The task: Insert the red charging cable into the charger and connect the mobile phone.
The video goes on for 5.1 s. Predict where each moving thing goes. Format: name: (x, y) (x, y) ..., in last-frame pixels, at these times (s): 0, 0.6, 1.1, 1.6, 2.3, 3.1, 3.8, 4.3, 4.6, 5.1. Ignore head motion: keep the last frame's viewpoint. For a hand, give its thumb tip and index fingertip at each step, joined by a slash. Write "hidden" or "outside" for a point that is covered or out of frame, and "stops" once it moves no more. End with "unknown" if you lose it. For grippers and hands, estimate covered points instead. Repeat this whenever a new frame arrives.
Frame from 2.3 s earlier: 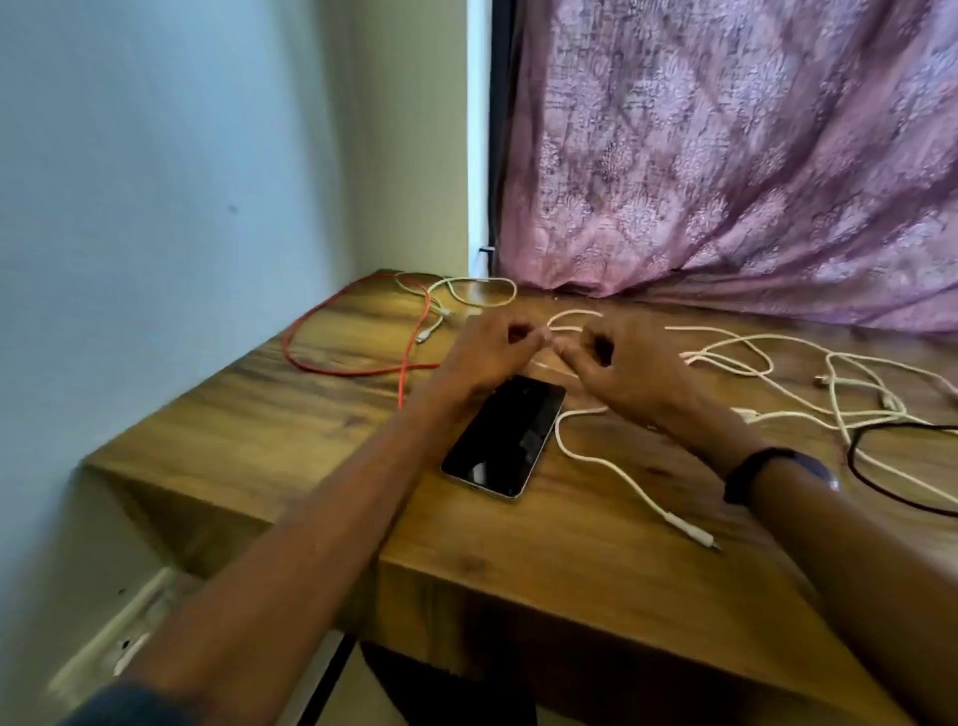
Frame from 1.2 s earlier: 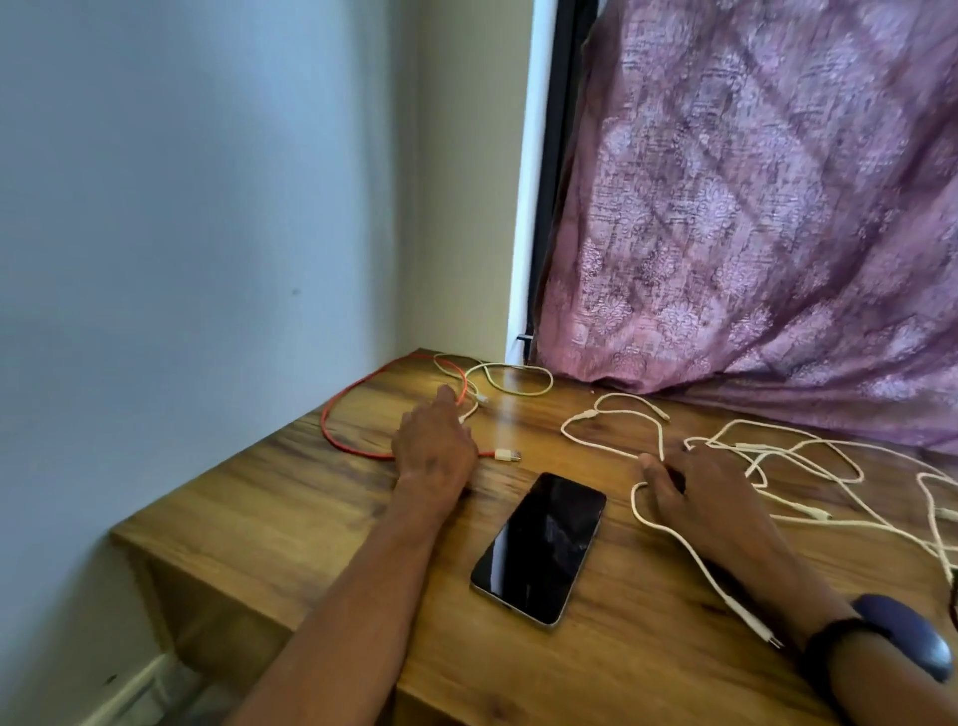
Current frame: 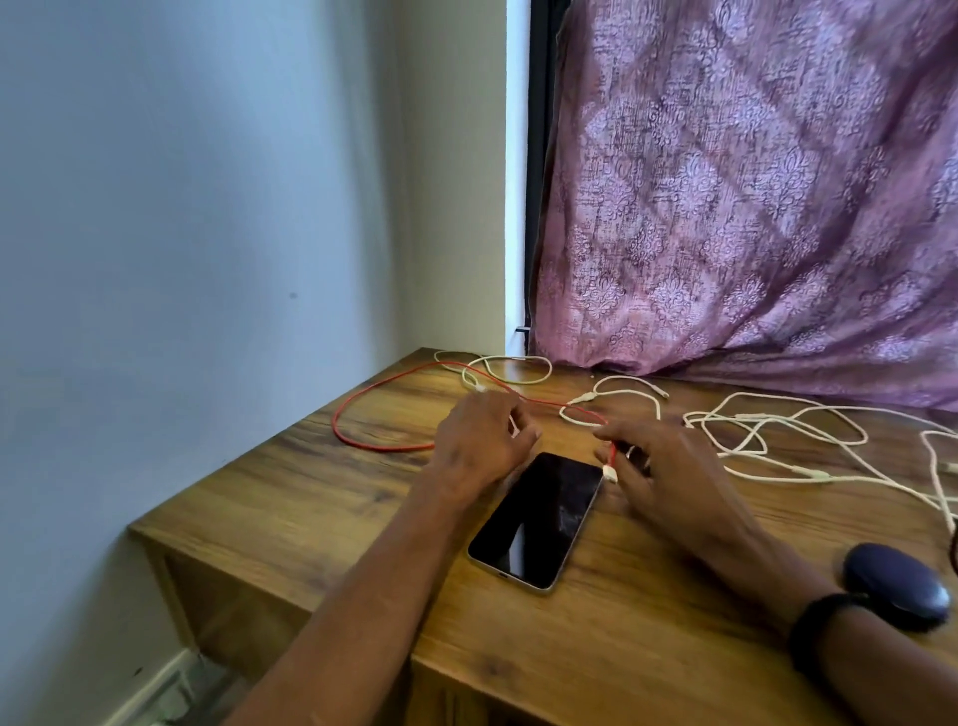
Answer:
red charging cable: (407, 371) (396, 369) (360, 382) (345, 435) (387, 455) stops
left hand: (541, 427)/(525, 430) (491, 391)/(490, 385) (243, 455)/(252, 437) (195, 614)/(211, 579) outside outside stops
right hand: (601, 447)/(588, 428) (620, 436)/(583, 414) (467, 400)/(469, 388) (105, 628)/(138, 604) outside outside outside outside outside outside

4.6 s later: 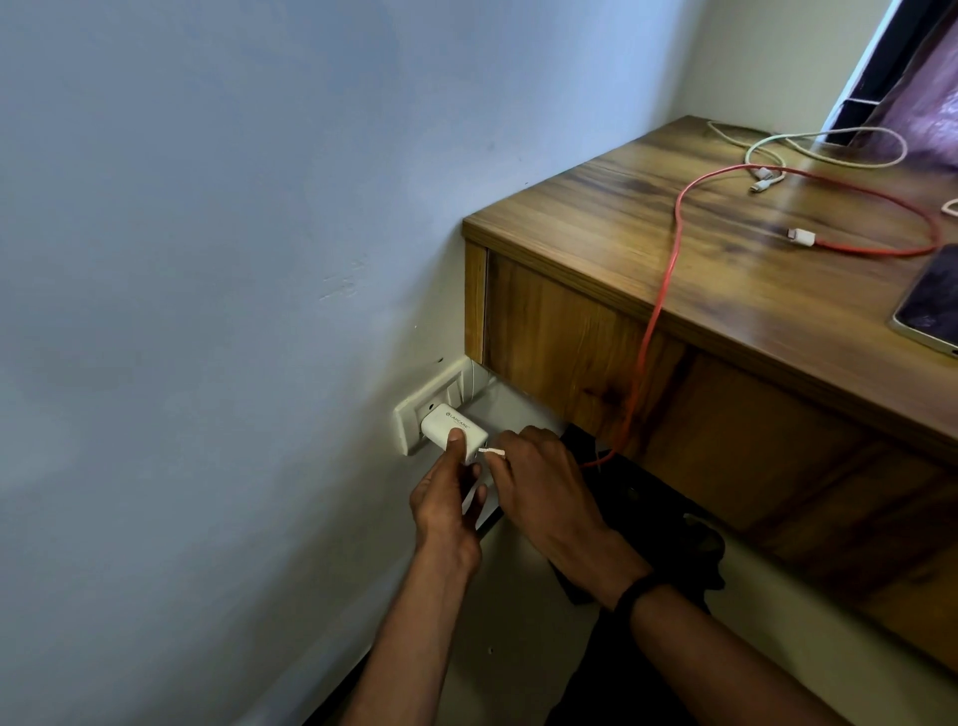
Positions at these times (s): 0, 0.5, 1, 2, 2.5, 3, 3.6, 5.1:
red charging cable: (680, 228) (676, 226) (684, 226) (643, 229) (638, 217) (626, 221) stops
white charging cable: (846, 129) (846, 129) (846, 129) (846, 129) (846, 129) (846, 129) (846, 129) (910, 115)
black smartphone: (931, 302) (931, 302) (931, 302) (931, 302) (931, 302) (931, 302) outside (940, 300)
left hand: (468, 439)/(468, 447) (465, 437)/(464, 445) (463, 436)/(466, 445) (481, 445)/(480, 460) (434, 445)/(437, 445) (551, 277)/(557, 278) outside (816, 164)/(796, 152)
right hand: (490, 454)/(491, 440) (497, 455)/(498, 448) (497, 459)/(497, 443) (479, 446)/(486, 431) (498, 453)/(490, 438) (578, 312)/(556, 319) outside outside

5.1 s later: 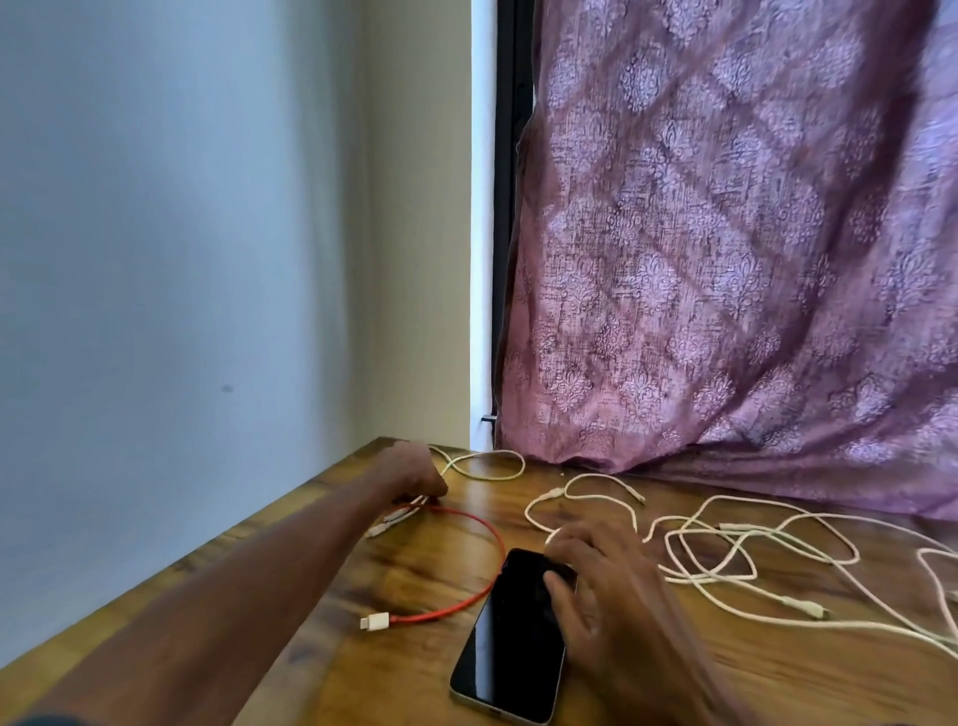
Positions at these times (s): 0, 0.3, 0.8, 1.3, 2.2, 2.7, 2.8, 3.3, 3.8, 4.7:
white charging cable: (482, 454) (513, 433) (488, 425) (404, 681) (308, 637) (269, 648) (267, 654) (277, 650) (280, 647) outside
black smartphone: (516, 636) (516, 632) (522, 615) stops
left hand: (442, 491)/(421, 486) (481, 399)/(469, 390) (491, 405)/(483, 392) (339, 693)/(340, 685) outside outside outside outside outside outside
right hand: (549, 578)/(541, 560) (555, 579)/(546, 564) (532, 510)/(571, 441) (197, 499)/(216, 460) outside outside outside outside outside outside

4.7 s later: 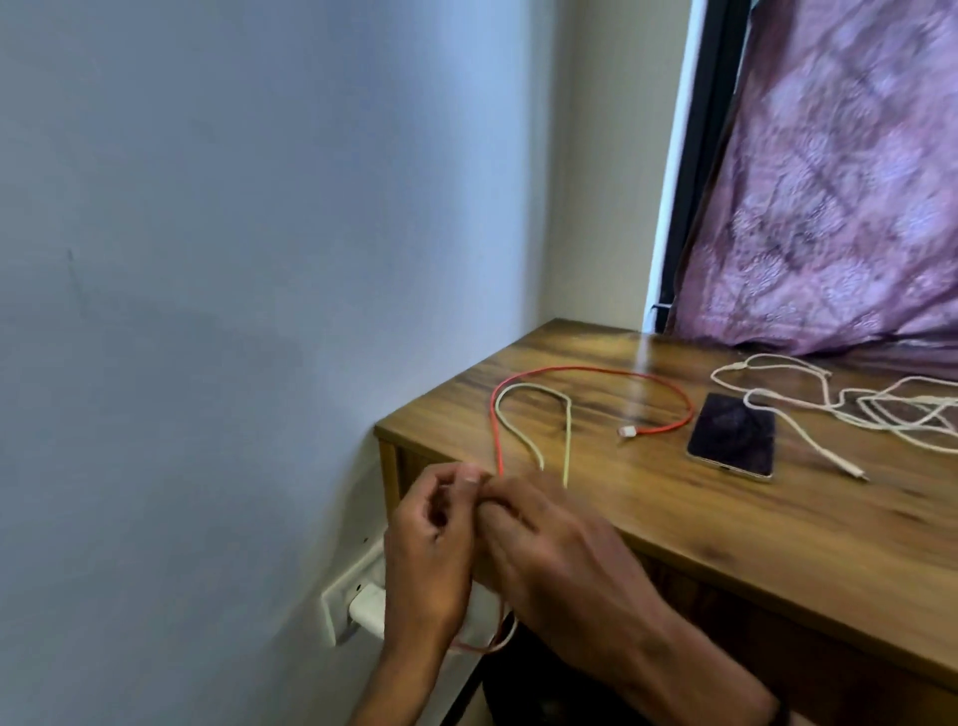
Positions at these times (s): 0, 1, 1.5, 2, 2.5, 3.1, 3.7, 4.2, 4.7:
white charging cable: (516, 428) (578, 426) (622, 525) (643, 530) (643, 541) (675, 577) outside (791, 724) outside
left hand: (476, 469)/(489, 476) (596, 582)/(601, 507) (623, 610)/(605, 591) (653, 650)/(644, 652) outside (580, 715)/(577, 673) unknown
right hand: (478, 550)/(471, 518) (758, 404)/(734, 400) (815, 346)/(777, 341) (820, 346)/(780, 331) (806, 339)/(767, 322) (876, 426)/(856, 422) (539, 539)/(551, 613) (408, 602)/(412, 619) (412, 678)/(407, 673)

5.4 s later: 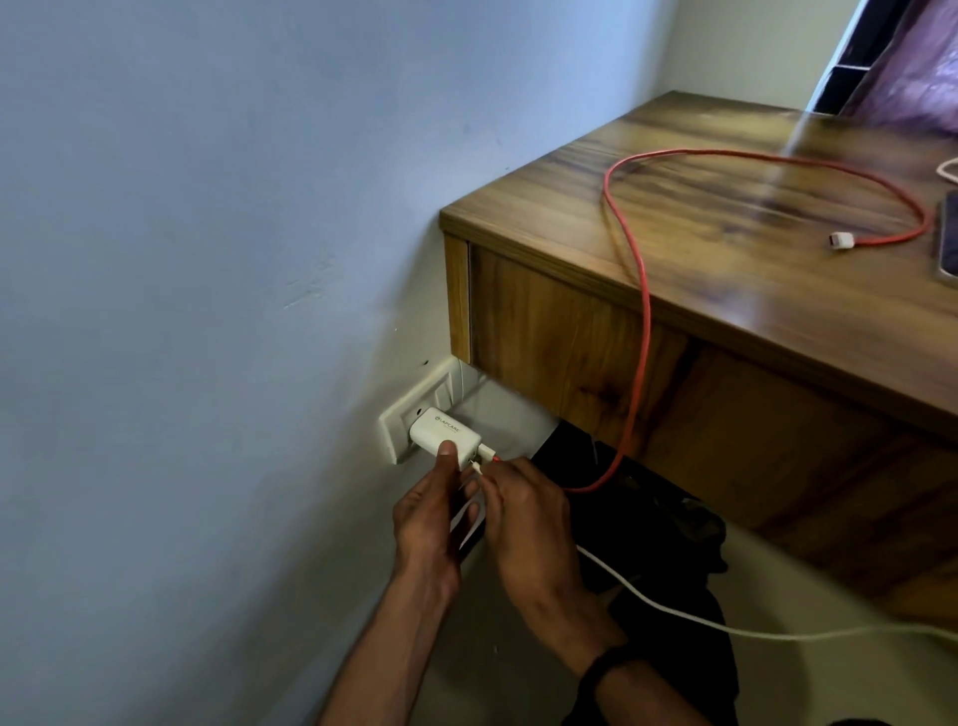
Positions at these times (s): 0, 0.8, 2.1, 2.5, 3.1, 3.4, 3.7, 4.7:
red charging cable: (609, 202) (609, 202) (609, 202) (608, 188) (598, 170) (607, 169) (609, 146) (582, 158)
white charging cable: (853, 632) (867, 648) outside stops
black smartphone: (949, 237) (949, 237) (949, 237) (938, 263) (942, 229) outside outside outside
left hand: (457, 452)/(474, 460) (452, 450)/(466, 457) outside (937, 221)/(873, 206) outside outside outside outside
right hand: (485, 500)/(475, 482) (478, 478)/(475, 464) outside/(948, 307) outside (957, 203)/outside outside outside outside

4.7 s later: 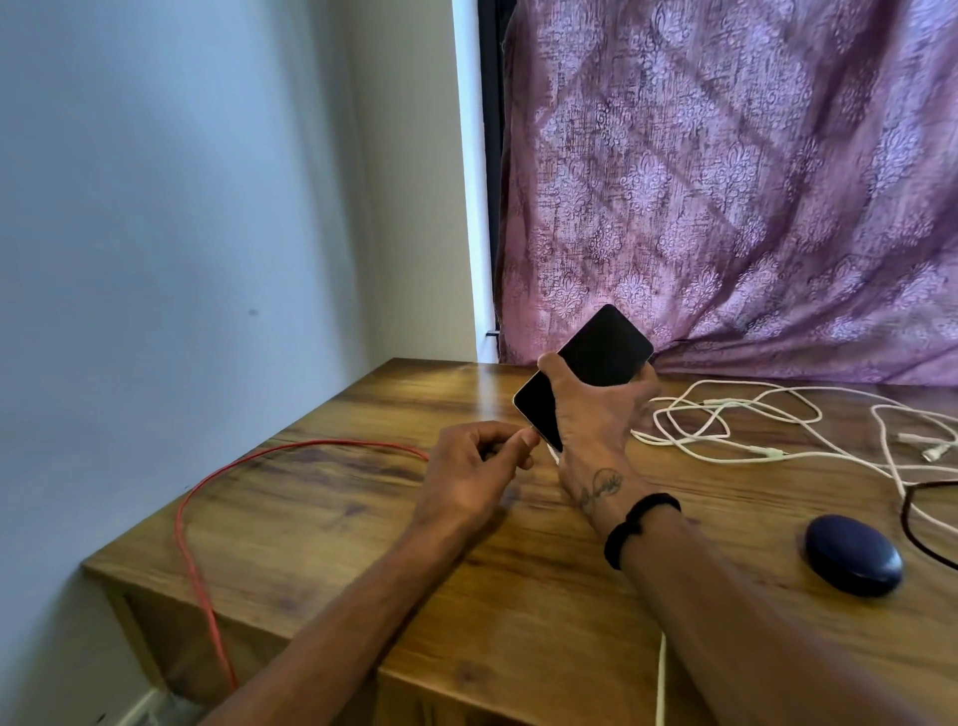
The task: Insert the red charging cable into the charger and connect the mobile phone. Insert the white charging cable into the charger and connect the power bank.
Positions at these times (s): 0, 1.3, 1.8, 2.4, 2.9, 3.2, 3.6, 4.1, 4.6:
red charging cable: (181, 509) (148, 522) (147, 525) (124, 533) (63, 598) (57, 600) (84, 685) (448, 704) outside
black smartphone: (584, 374) (580, 399) (561, 383) (485, 448) stops
dark blue oval power bank: (852, 554) (852, 554) (852, 554) (852, 554) (850, 560) (809, 535) (581, 485) (569, 508) (613, 466)
left hand: (532, 430)/(541, 440) (531, 423)/(547, 428) (523, 439)/(528, 460) (502, 460)/(481, 487) (493, 457)/(467, 470) (388, 511)/(369, 488) (89, 647)/(107, 630) (406, 675)/(406, 637) (468, 542)/(418, 599)
right hand: (547, 358)/(629, 365) (554, 357)/(614, 402) (519, 371)/(594, 377) (529, 391)/(532, 441) (778, 563)/(792, 501) (786, 610)/(779, 522) (566, 525)/(561, 463) (543, 543)/(547, 484) (595, 474)/(600, 443)

